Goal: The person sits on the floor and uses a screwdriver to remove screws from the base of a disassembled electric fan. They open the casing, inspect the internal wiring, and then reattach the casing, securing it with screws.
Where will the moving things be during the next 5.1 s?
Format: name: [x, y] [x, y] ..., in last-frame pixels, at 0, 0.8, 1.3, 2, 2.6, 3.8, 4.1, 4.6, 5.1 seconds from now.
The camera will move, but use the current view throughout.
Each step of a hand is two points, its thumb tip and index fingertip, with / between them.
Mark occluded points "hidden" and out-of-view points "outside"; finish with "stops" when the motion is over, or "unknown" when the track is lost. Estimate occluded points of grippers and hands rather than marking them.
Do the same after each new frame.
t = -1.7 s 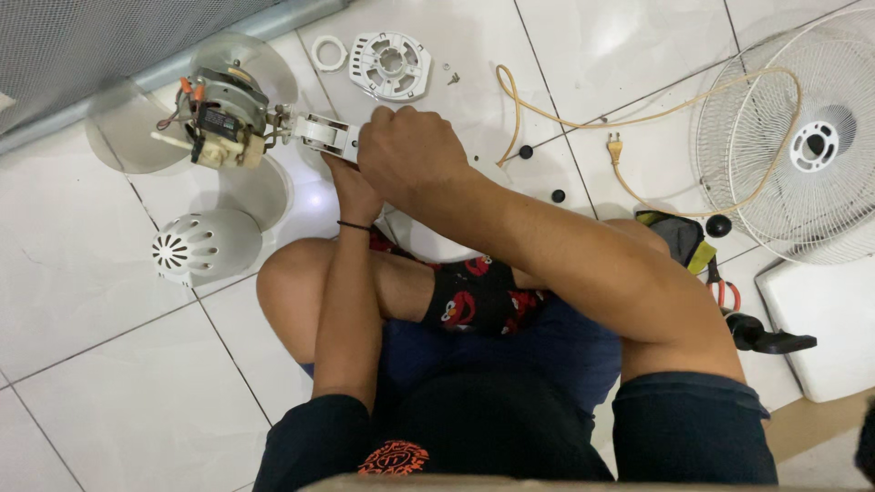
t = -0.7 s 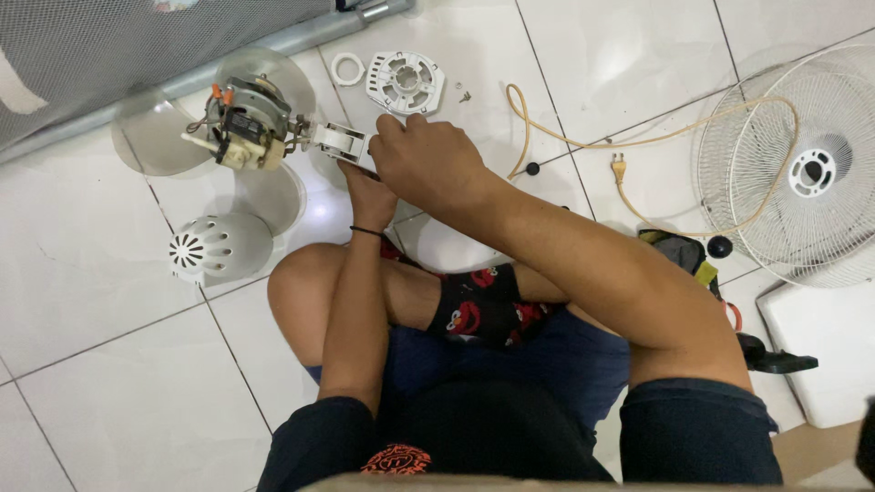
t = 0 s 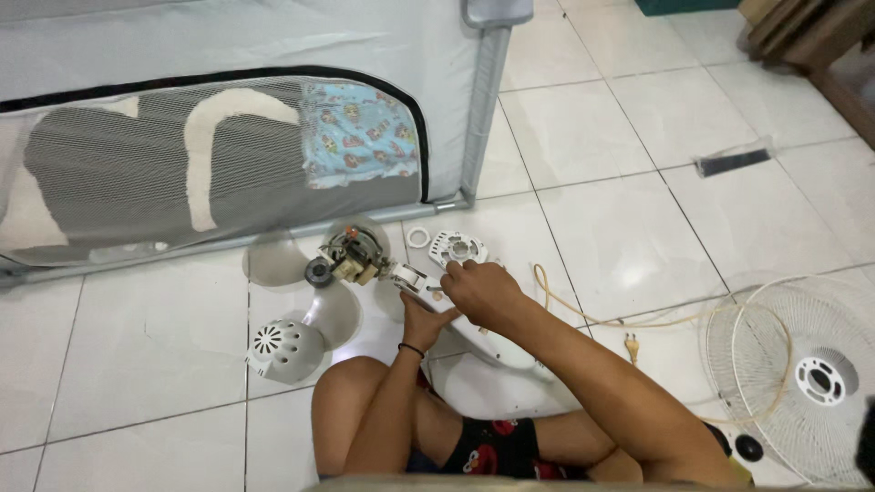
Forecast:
white fan neck housing with motor: [424, 287] [440, 287] [486, 284] [497, 272] [503, 295] [484, 276] [480, 277] [500, 283] [500, 282]
green-handled screwdriver: [440, 288] [486, 313] [559, 334] [572, 329] [593, 352] [569, 350] [575, 349] stops
left hand: [461, 308]/[421, 283] [473, 313]/[429, 275] [503, 312]/[480, 257] [518, 307]/[504, 275] [534, 330]/[531, 283] [480, 265]/[504, 240] [476, 251]/[504, 236] [485, 268]/[516, 234] [484, 274]/[513, 241]
right hand: [465, 297]/[457, 286] [514, 336]/[505, 317] [572, 357]/[581, 341] [581, 352]/[589, 332] [599, 373]/[613, 351] [567, 370]/[588, 359] [576, 370]/[599, 360] stops

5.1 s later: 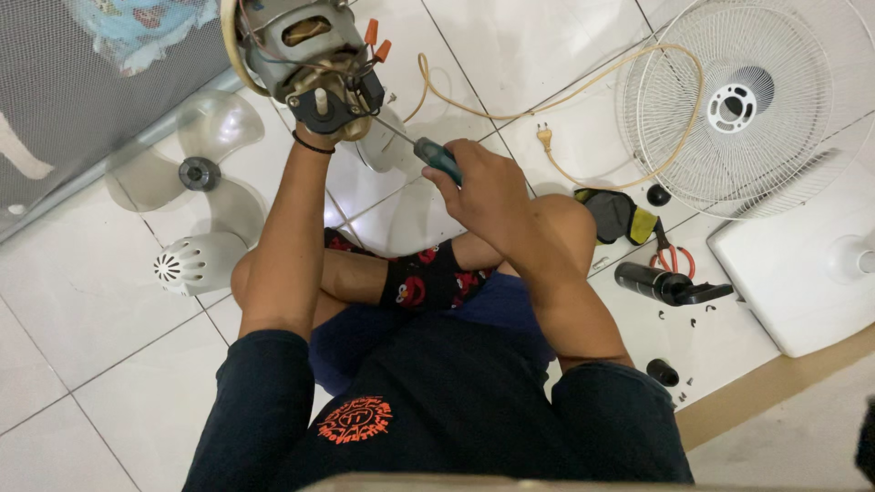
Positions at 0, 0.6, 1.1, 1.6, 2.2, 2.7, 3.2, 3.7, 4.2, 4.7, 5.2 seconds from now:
white fan neck housing with motor: [344, 102] [348, 100] [354, 100] [357, 97] [363, 101] [361, 99] [361, 95] [365, 88] [372, 92] [333, 91] [286, 161]
green-handled screwdriver: [422, 148] [423, 147] [427, 147] [432, 141] [430, 146] [430, 150] [429, 141] [432, 140] [436, 140] [456, 147] [447, 167]
left hand: [316, 99]/[342, 41] [316, 93]/[335, 27] [338, 91]/[350, 53] [342, 83]/[351, 45] [313, 65]/[352, 37] [351, 83]/[359, 47] [319, 68]/[351, 37] [352, 76]/[345, 53] [361, 85]/[352, 61] [348, 79]/[325, 49] [186, 162]/[249, 131]
right hand: [426, 171]/[445, 156] [427, 166]/[446, 152] [426, 173]/[446, 151] [441, 169]/[438, 128] [436, 167]/[427, 146] [430, 167]/[427, 150] [449, 164]/[431, 140] [435, 161]/[431, 143] [433, 160]/[430, 140] [432, 168]/[452, 159] [426, 197]/[439, 185]

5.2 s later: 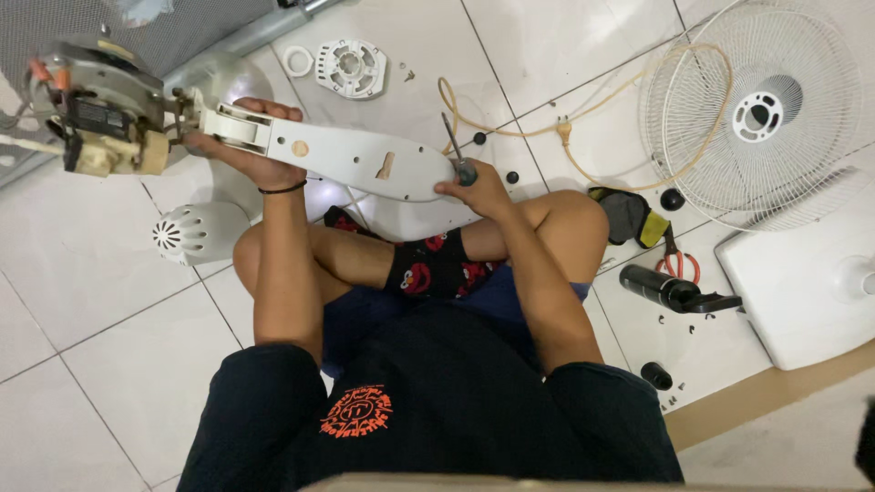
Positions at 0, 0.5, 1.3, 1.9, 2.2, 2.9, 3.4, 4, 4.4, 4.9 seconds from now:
white fan neck housing with motor: [294, 146] [290, 160] [290, 145] [269, 140] [268, 142] [286, 141] [282, 142] [289, 139] [299, 135] [298, 140]
green-handled screwdriver: [459, 160] [440, 175] [451, 146] [451, 132] [513, 100] [439, 83] [441, 80] [482, 96] [496, 164] [497, 178]
small metal screw: [409, 77] [409, 77] [409, 77] [409, 77] [409, 77] [409, 77] [413, 71] [433, 78] [448, 137] [449, 146]
left hand: [188, 144]/[256, 114] [213, 155]/[259, 121] [316, 164]/[268, 123] [321, 147]/[296, 122] [320, 149]/[290, 126] [338, 154]/[299, 133] [335, 155]/[296, 132] [336, 151]/[292, 131] [342, 144]/[302, 130] [340, 145]/[301, 135]
right hand: [436, 190]/[450, 177] [425, 205]/[436, 195] [425, 176]/[454, 163] [436, 142]/[454, 151] [507, 117]/[512, 108] [449, 95]/[448, 83] [450, 97]/[450, 81] [499, 117]/[495, 88] [511, 183]/[506, 158] [509, 196]/[506, 171]

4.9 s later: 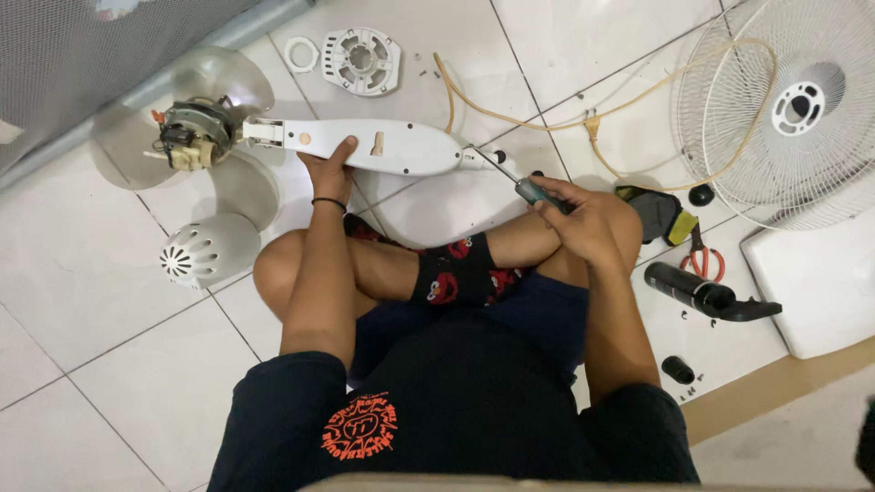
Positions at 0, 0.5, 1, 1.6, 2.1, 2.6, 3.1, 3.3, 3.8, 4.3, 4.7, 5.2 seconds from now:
white fan neck housing with motor: [309, 138] [320, 140] [337, 146] [341, 137] [348, 127] stops
green-handled screwdriver: [522, 186] [514, 187] [508, 192] [504, 199] [494, 209] [495, 230] [497, 229] [497, 229] [497, 226] [480, 224] [481, 216] [483, 208]
small metal screw: [468, 146] [464, 147] [459, 153] [456, 159] [449, 172] [448, 193] [447, 194] [447, 198] [449, 194] [473, 178] [477, 171] [481, 164]
left hand: [352, 143]/[310, 131] [363, 146]/[336, 132] [377, 160]/[363, 139] [377, 157]/[368, 149] [419, 189]/[435, 179] [438, 192]/[447, 189] [435, 190]/[444, 192] [436, 192]/[444, 194] [440, 190]/[446, 194] [475, 182]/[478, 191] [477, 175]/[482, 179] [329, 139]/[344, 133]
right hand: [535, 205]/[532, 179] [530, 208]/[526, 183] [523, 212]/[519, 187] [516, 217]/[512, 194] [505, 226]/[502, 202] [506, 247]/[503, 225] [507, 247]/[504, 222] [509, 247]/[506, 222] [507, 247]/[505, 217] [481, 255]/[490, 226] [479, 243]/[491, 218] [479, 235]/[493, 211]

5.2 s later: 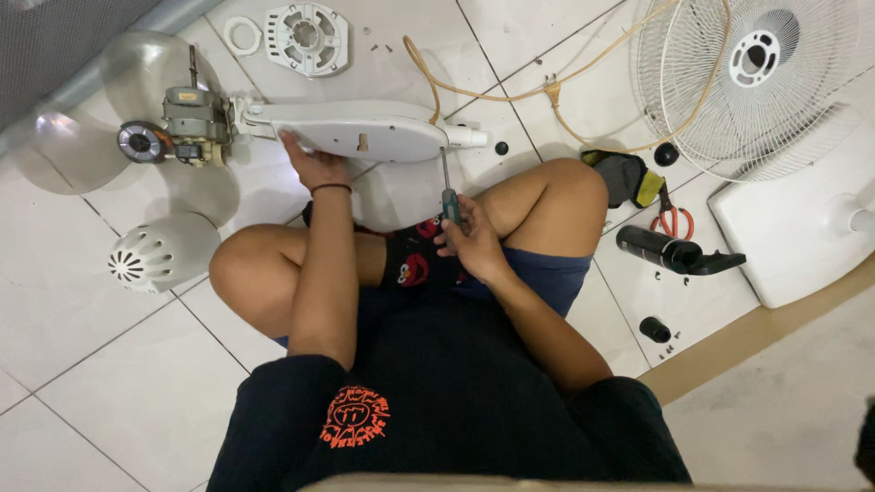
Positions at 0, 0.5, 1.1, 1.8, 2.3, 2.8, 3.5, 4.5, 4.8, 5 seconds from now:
white fan neck housing with motor: [301, 123] [308, 130] [305, 125] [266, 150] [278, 143] [276, 139] [263, 131] stops
green-handled screwdriver: [448, 194] [472, 174] [482, 122] [446, 146] [446, 143] [441, 138] stops
left hand: [282, 137]/[300, 129] [303, 117]/[280, 114] [290, 115]/[278, 101] [251, 134]/[233, 128] [268, 127]/[230, 118] [265, 124]/[234, 116] [260, 120]/[220, 105] stops
right hand: [446, 223]/[460, 196] [473, 196]/[483, 169] [491, 154]/[480, 134] [461, 166]/[463, 144] [460, 171]/[466, 150] [455, 161]/[461, 140] [439, 149]/[462, 146] [451, 158]/[461, 134] [440, 158]/[460, 136] [443, 148]/[457, 135]

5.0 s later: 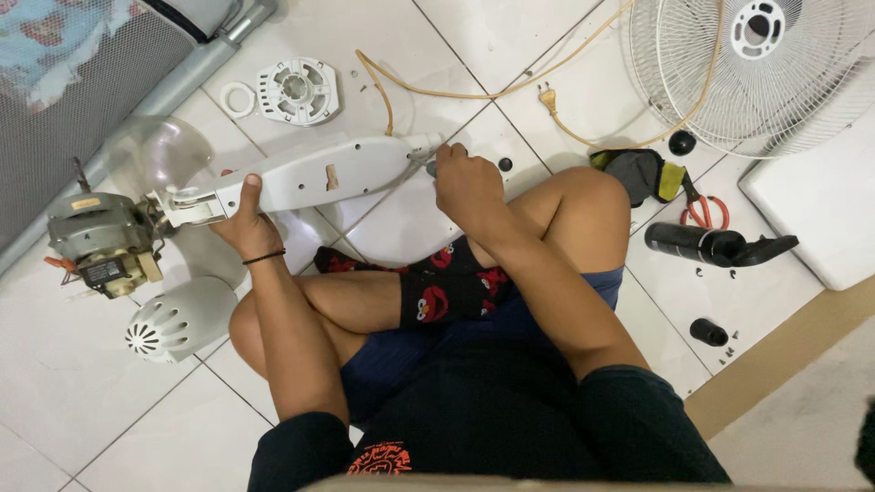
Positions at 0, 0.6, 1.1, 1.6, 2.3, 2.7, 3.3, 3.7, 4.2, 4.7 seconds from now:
white fan neck housing with motor: [260, 193] [257, 191] [259, 192] [255, 193] [255, 194] [261, 183] [297, 100] [320, 84] [346, 54] [370, 41]
green-handled screwdriver: [431, 167] [431, 166] [430, 166] [427, 162] [431, 153] [436, 162] [441, 154] [443, 142] stops
left hand: [254, 181]/[221, 176] [251, 182]/[217, 174] [253, 181]/[215, 173] [251, 179]/[220, 173] [250, 178]/[221, 179] [268, 159]/[196, 166] [336, 84]/[237, 69] [354, 81]/[288, 55] [365, 37]/[319, 23] [396, 24]/[339, 2]
right hand: [437, 182]/[449, 166] [432, 175]/[451, 172] [431, 177]/[448, 169] [428, 176]/[446, 167] [435, 172]/[447, 145] [445, 174]/[455, 157] [444, 167]/[457, 154] [446, 157]/[462, 149] [446, 154]/[461, 150] [444, 157]/[460, 161]

